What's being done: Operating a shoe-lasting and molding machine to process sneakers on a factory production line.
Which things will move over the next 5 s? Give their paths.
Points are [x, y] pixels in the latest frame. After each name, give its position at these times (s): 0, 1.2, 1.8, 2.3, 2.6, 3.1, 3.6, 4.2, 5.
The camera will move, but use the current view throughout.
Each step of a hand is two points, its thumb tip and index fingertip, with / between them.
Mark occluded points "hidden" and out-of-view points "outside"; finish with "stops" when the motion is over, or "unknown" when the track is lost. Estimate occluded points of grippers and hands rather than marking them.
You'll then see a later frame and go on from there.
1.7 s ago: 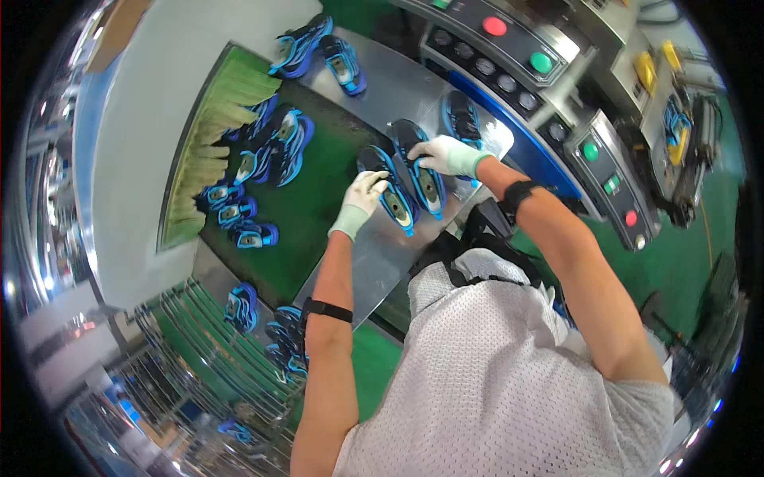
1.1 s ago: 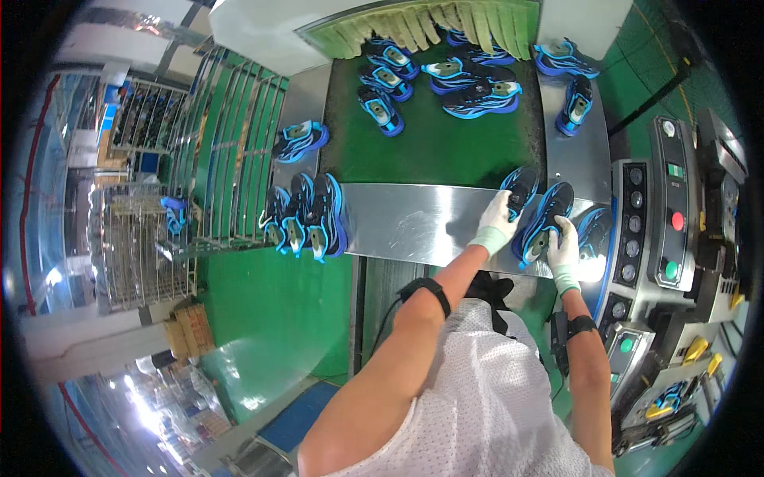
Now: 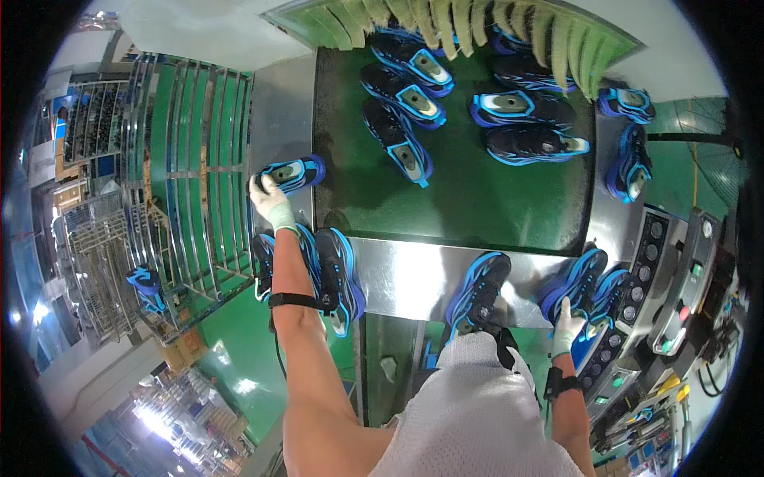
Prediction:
black and blue sneaker: [480, 293] [495, 275] [480, 270] [481, 296] stops
black and blue sneaker: [574, 285] [589, 283] [699, 291] [621, 248] [625, 234] [634, 234] [613, 332] outside outside
black and blue sneaker: [625, 104] [625, 104] [625, 104] [625, 104] [647, 110] [620, 112] [584, 294] outside outside
left hand: [267, 173]/[252, 176] [500, 315]/[493, 283] [481, 299]/[486, 283] [535, 253]/[540, 228] [635, 119]/[637, 89] [623, 112]/[600, 80] [575, 301]/[567, 270] outside/[518, 474] [482, 450]/[488, 446]
right hand: [566, 297]/[576, 300] [576, 287]/[580, 294] [669, 308]/[679, 301] [606, 256]/[618, 266] [607, 245]/[614, 256] [617, 238]/[624, 249] [601, 346]/[601, 337] outside outside

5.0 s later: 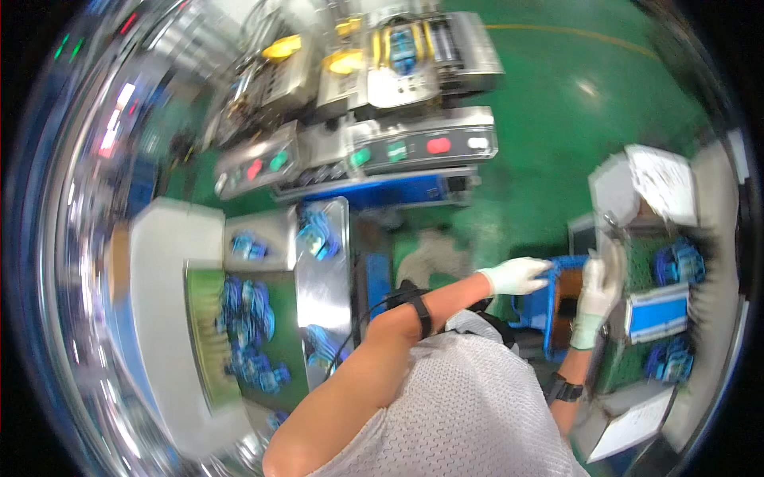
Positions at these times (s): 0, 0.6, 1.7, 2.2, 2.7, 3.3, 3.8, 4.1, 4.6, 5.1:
black and blue sneaker: [263, 374] [263, 374] [348, 211] [467, 172] [446, 90] [416, 47] [407, 29] stops
black and blue sneaker: [402, 50] [402, 50] [402, 50] [397, 43] [383, 62] [289, 292] [306, 249] [308, 256] stops
black and blue sneaker: [258, 311] [258, 311] [258, 311] [258, 311] [258, 311] [258, 311] [258, 311] [265, 308] [272, 303] [263, 206]
left hand: [542, 286]/[547, 268] [306, 400]/[301, 411] [286, 167]/[280, 147] [408, 51]/[379, 45] [363, 73]/[365, 70] [285, 309]/[276, 310] [331, 260]/[311, 262] [273, 318]/[266, 320] [283, 314]/[267, 313] [259, 204]/[248, 171]
right hand: [599, 273]/[618, 261] [470, 262]/[477, 253] [323, 207]/[337, 199] [462, 174]/[472, 161] [460, 105]/[460, 102] [417, 49]/[434, 49] [381, 165]/[366, 139] [387, 173]/[367, 140] [313, 263]/[308, 237] [274, 214]/[274, 192]

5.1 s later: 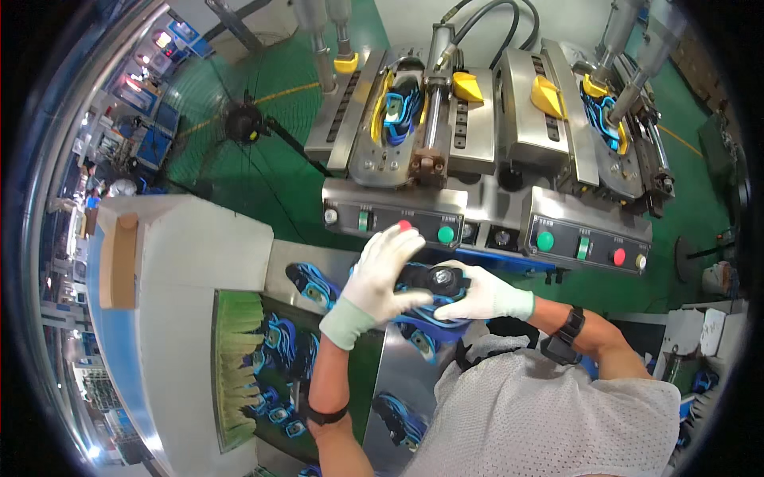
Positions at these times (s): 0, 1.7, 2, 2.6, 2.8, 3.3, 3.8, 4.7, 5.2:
black and blue sneaker: [427, 298] [399, 123] [412, 89] [374, 92] stops
black and blue sneaker: [401, 110] [388, 379] [374, 349] [353, 397] [347, 451] [371, 466] hidden hidden hidden
black and blue sneaker: [294, 431] [294, 431] [294, 431] [294, 431] [294, 431] [294, 431] [308, 421] [612, 274] [629, 265]
left hand: [422, 295]/[419, 243] [411, 375]/[390, 387] [402, 351]/[380, 365] [379, 405]/[370, 407] [377, 453]/[359, 462] [316, 444]/[301, 452] [291, 429]/[289, 431] [595, 210]/[591, 175] [568, 240]/[562, 209]
right hand: [440, 313]/[431, 272] [399, 95]/[404, 99] [398, 76]/[402, 82] [436, 228]/[419, 196] [452, 263]/[440, 236] [490, 337]/[486, 310] [432, 378]/[433, 349] [625, 304]/[615, 281] [641, 298]/[624, 274]

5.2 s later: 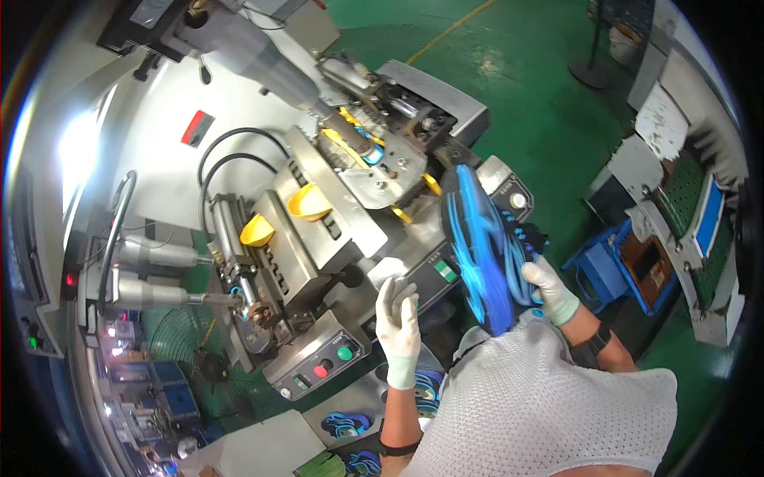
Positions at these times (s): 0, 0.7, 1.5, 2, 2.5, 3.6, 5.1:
black and blue sneaker: [358, 141] [358, 141] [358, 141] [358, 141] [358, 141] [380, 169] [424, 417]
black and blue sneaker: [489, 248] [377, 384] [389, 377] [391, 369] [385, 322] [505, 206] [382, 142]
left hand: [409, 300]/[389, 279] [364, 400]/[371, 377] [400, 387]/[389, 370] [404, 375]/[391, 360] [403, 329]/[389, 309] [372, 181]/[363, 178] [413, 449]/[401, 452]
right hand: [520, 268]/[498, 252] [609, 385]/[596, 380] [595, 361]/[583, 349] [560, 316]/[547, 301] [561, 295]/[547, 278] [538, 216]/[530, 200] [441, 304]/[404, 293]

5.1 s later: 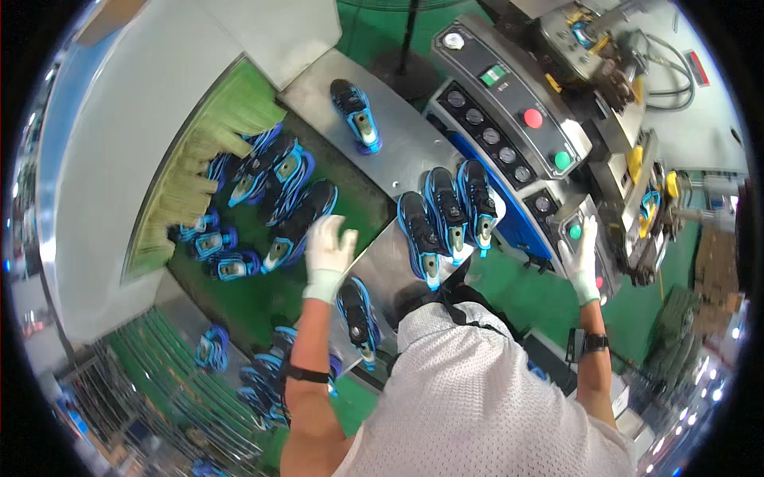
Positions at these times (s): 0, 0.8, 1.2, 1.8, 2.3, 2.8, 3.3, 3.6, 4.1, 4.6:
black and blue sneaker: [585, 32] [585, 32] [585, 32] [556, 39] [452, 137] [387, 251] [380, 256] [383, 254] [384, 247] [394, 264]
black and blue sneaker: [300, 225] [437, 209] [605, 185] [621, 203] [578, 53] [545, 51] [542, 59] [550, 61] [575, 46] [575, 46]
left hand: [354, 237]/[340, 220] [403, 229]/[395, 197] [574, 86]/[571, 66] [553, 36]/[538, 11] [422, 170]/[385, 147] [385, 272]/[352, 272] [387, 284]/[362, 282] [390, 283]/[364, 282] [396, 268]/[369, 265] [381, 275]/[379, 259]
right hand: [561, 244]/[584, 217] [495, 241]/[469, 227] [613, 236]/[591, 205] [625, 248]/[616, 225] [588, 54]/[577, 47] [546, 35]/[551, 41] [545, 38]/[547, 45] [547, 34]/[548, 40] [509, 187]/[516, 153] [488, 265]/[486, 236]

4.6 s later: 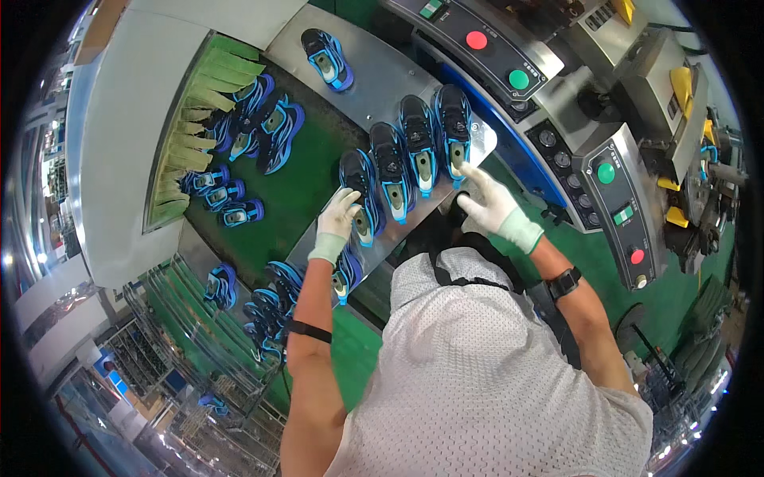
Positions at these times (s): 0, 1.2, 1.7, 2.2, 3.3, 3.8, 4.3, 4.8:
black and blue sneaker: [390, 169] [380, 160] [482, 243] [548, 463] hidden hidden hidden outside
black and blue sneaker: [359, 194] [366, 183] [398, 179] [583, 400] hidden hidden [582, 436] [582, 436]
black and blue sneaker: [240, 213] [240, 213] [240, 213] [240, 213] [240, 213] [252, 216] [328, 171] [624, 271]
left hand: [358, 209]/[357, 193] [394, 215]/[362, 197] [380, 212]/[371, 205] [562, 391]/[578, 381] [286, 196]/[282, 194] [239, 213]/[237, 212] [346, 184]/[342, 175] [680, 190]/[691, 163]
right hand: [463, 200]/[464, 167] [386, 187]/[411, 157] [462, 246]/[478, 221] [533, 440]/[530, 439] [525, 263]/[536, 248] [519, 256]/[530, 245] [362, 215]/[362, 179] [620, 296]/[622, 272]

